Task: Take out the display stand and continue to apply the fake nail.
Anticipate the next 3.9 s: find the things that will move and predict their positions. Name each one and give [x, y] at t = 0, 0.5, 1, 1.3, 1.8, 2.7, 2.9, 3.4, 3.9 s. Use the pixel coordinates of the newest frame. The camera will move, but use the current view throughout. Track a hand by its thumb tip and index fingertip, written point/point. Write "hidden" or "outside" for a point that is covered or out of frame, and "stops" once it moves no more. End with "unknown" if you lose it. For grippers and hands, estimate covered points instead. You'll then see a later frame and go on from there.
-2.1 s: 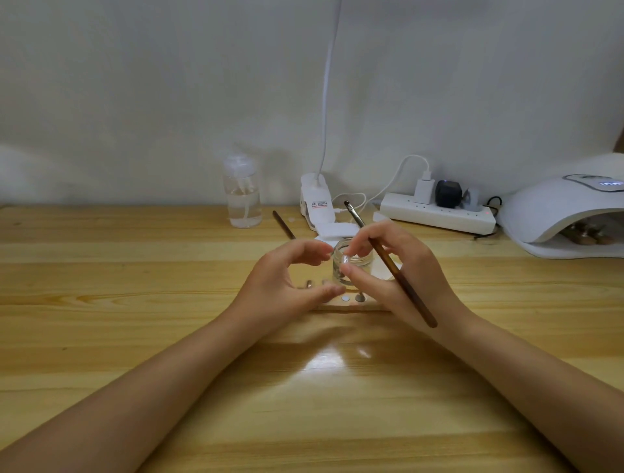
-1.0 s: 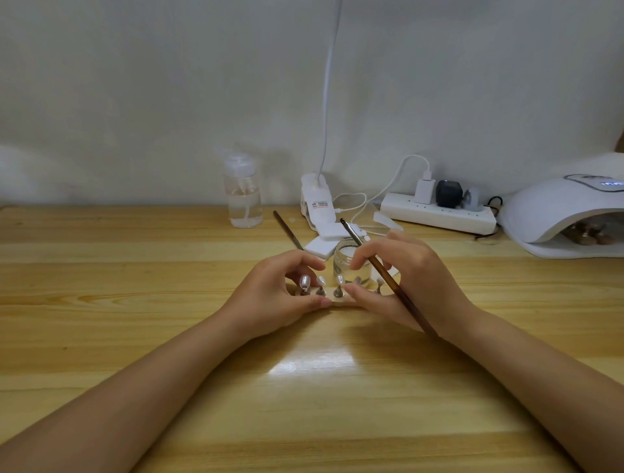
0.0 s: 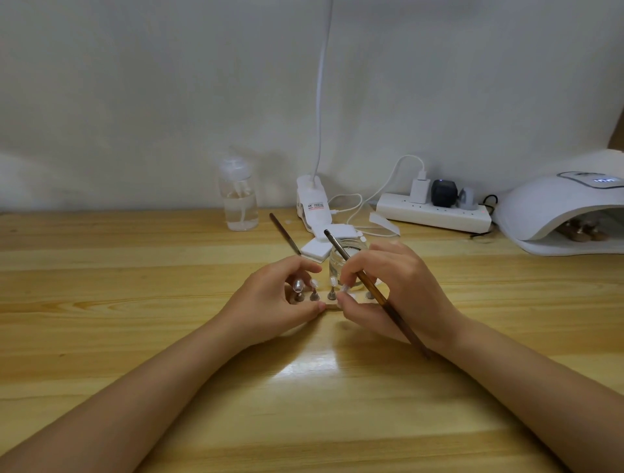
brown-handled nail brush: [377, 295] [374, 284] [389, 270] [433, 225] [376, 216] [434, 202] [436, 202] [402, 253] [398, 260]
fake nail on metal holder: [347, 291] [337, 277] [324, 261] [319, 258] stops
left hand: [328, 305]/[327, 267] [341, 285]/[347, 270] [329, 268]/[330, 262] [321, 264]/[325, 258] [319, 267]/[326, 263] [318, 267]/[326, 260] [316, 266]/[325, 260] [313, 266]/[323, 254] [314, 267]/[323, 252]
right hand: [337, 289]/[342, 280] [335, 275]/[339, 265] [351, 248]/[341, 231] [397, 198]/[374, 214] [340, 208]/[358, 232] [409, 180]/[419, 207] [411, 171]/[413, 204] [366, 215]/[342, 242] [362, 224]/[337, 246]

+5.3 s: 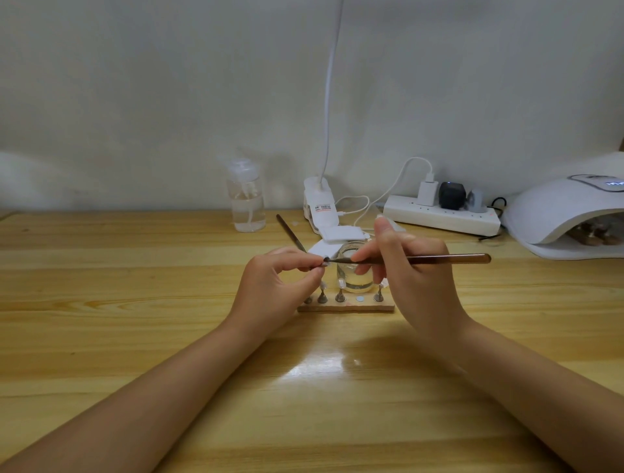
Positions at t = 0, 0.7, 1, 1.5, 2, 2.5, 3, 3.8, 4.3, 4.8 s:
right hand: [378, 221]/[348, 252] [394, 214]/[360, 244] [377, 224]/[348, 252] [378, 224]/[349, 249] [386, 221]/[354, 249] [392, 220]/[358, 257] [377, 226]/[350, 257] [380, 224]/[351, 251] [382, 222]/[353, 250] [389, 222]/[356, 253]

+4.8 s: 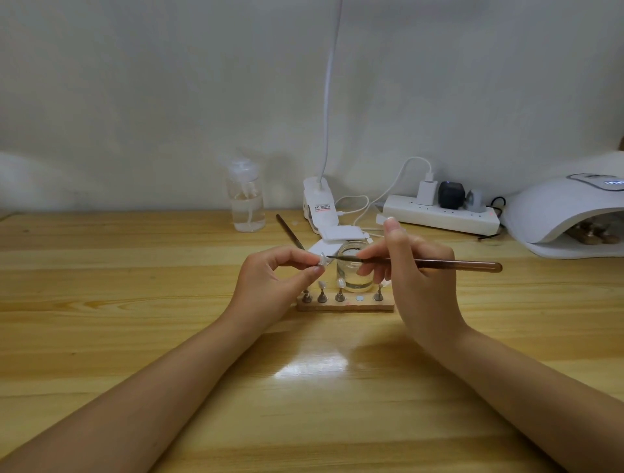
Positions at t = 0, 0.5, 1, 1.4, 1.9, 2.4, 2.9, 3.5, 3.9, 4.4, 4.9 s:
brown-handled nail brush: [414, 262] [415, 264] [413, 265] [408, 265] [406, 266] [402, 266] [400, 266] [400, 267] [403, 266] [408, 264] [412, 266]
right hand: [388, 222]/[356, 252] [388, 222]/[355, 258] [387, 223]/[351, 258] [384, 223]/[349, 258] [381, 226]/[347, 258] [377, 228]/[346, 257] [374, 229]/[343, 255] [371, 230]/[341, 258] [377, 229]/[345, 253] [385, 224]/[351, 255] [391, 224]/[353, 262]

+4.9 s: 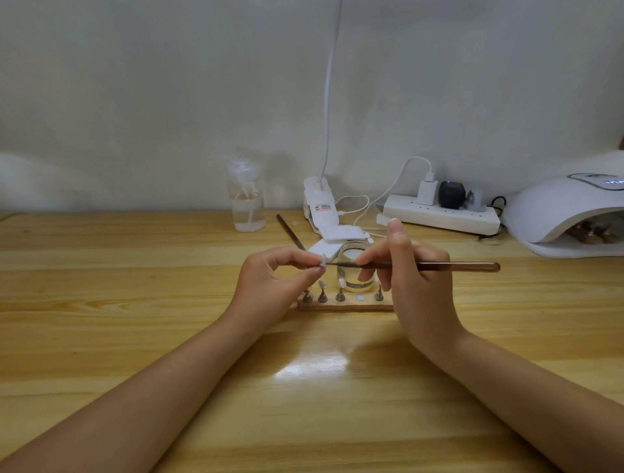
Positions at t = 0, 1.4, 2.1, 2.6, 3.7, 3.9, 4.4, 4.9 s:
brown-handled nail brush: [412, 265] [414, 266] [413, 265] [416, 262] [422, 253] [431, 248] [374, 270] [375, 276]
fake nail on metal holder: [323, 261] [319, 258] [321, 258] [321, 259] [322, 258] [321, 257] [331, 266] [335, 271]
left hand: [325, 268]/[326, 261] [321, 260]/[325, 254] [319, 261]/[326, 251] [318, 265]/[326, 257] [321, 263]/[326, 254] [325, 261]/[326, 253] [331, 275]/[337, 265] [344, 278]/[346, 265]
right hand: [391, 224]/[353, 262] [386, 224]/[358, 253] [388, 224]/[353, 258] [392, 220]/[356, 260] [410, 208]/[362, 247] [438, 205]/[368, 234] [326, 280]/[333, 249] [331, 274]/[335, 257]

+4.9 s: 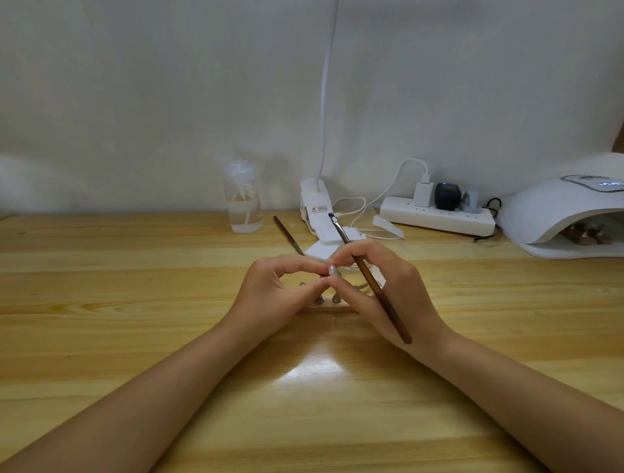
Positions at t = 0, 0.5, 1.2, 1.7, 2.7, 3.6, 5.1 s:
brown-handled nail brush: [371, 278] [396, 265] [384, 284] [386, 285] [403, 280] [386, 271] [405, 197]
fake nail on metal holder: [331, 273] [361, 259] [353, 287] [353, 290] stops
fake nail on metal holder: [376, 294] [376, 295] [371, 288] [369, 290] [369, 289] [342, 278] [323, 261]
left hand: [340, 280]/[342, 267] [339, 300]/[333, 254] [331, 305]/[336, 265] [331, 303]/[333, 262] [329, 302]/[331, 264] [348, 291]/[351, 270] [323, 272]/[329, 263]
right hand: [327, 276]/[332, 259] [354, 261]/[358, 245] [350, 284]/[349, 270] [349, 299]/[352, 274] [369, 286]/[363, 273] [341, 278]/[345, 260] [375, 183]/[381, 213]

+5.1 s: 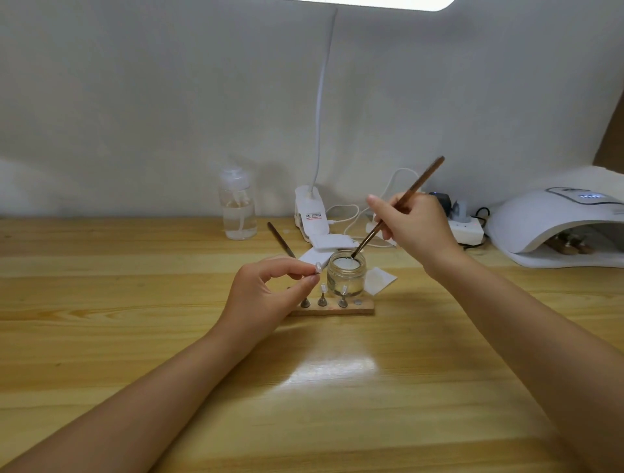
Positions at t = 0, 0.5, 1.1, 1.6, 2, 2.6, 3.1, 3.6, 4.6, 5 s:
brown-handled nail brush: [398, 207] [433, 205] [401, 265] [399, 270] [399, 273] [412, 267] [409, 268] [404, 270] [404, 280] [402, 280]
right hand: [369, 192]/[374, 222] [404, 183]/[397, 212] [369, 226]/[344, 259] [370, 231]/[344, 265] [364, 234]/[342, 266] [382, 226]/[354, 268] [378, 225]/[352, 263] [374, 226]/[346, 261] [370, 241]/[343, 276] [368, 240]/[342, 273]

